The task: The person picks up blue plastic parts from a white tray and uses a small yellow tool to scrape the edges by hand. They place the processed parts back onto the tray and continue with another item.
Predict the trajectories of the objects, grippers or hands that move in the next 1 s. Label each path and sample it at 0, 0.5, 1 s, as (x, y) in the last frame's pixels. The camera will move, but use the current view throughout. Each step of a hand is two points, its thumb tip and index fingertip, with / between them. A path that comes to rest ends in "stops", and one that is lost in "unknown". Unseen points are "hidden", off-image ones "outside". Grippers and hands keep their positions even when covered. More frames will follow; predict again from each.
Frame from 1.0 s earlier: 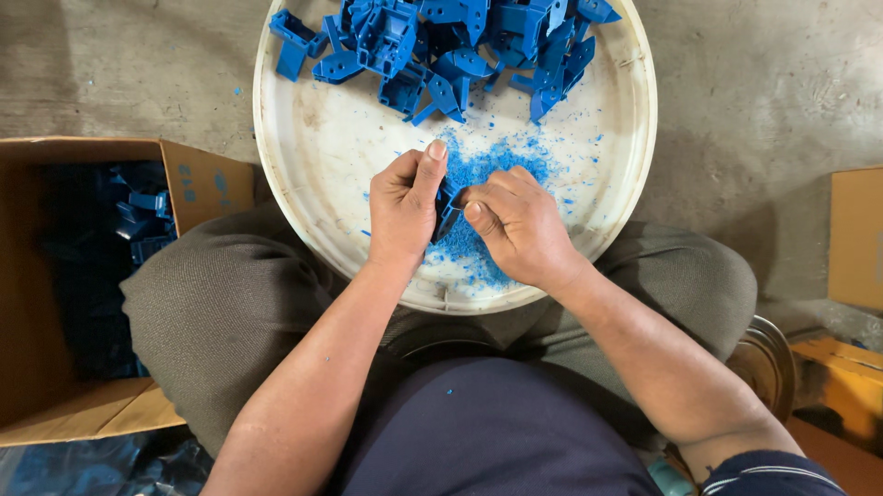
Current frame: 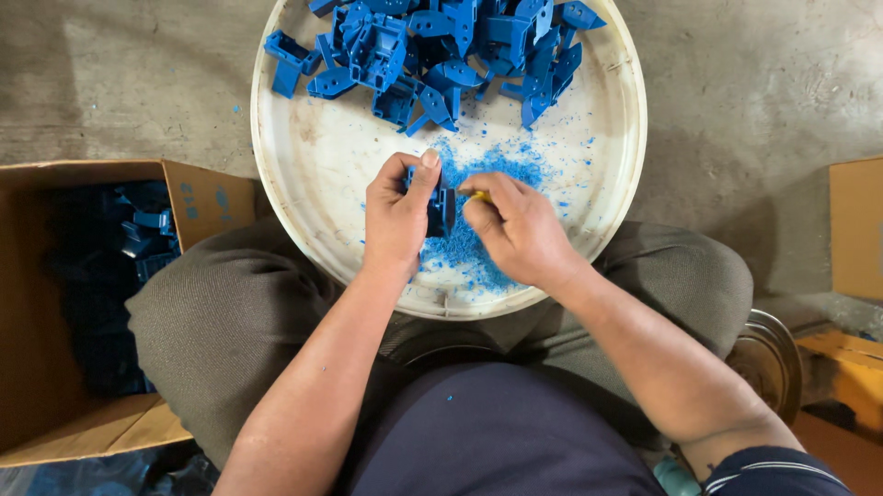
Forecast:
right hand: (463, 208)/(467, 184) (440, 259)/(477, 212) (435, 257)/(478, 219)

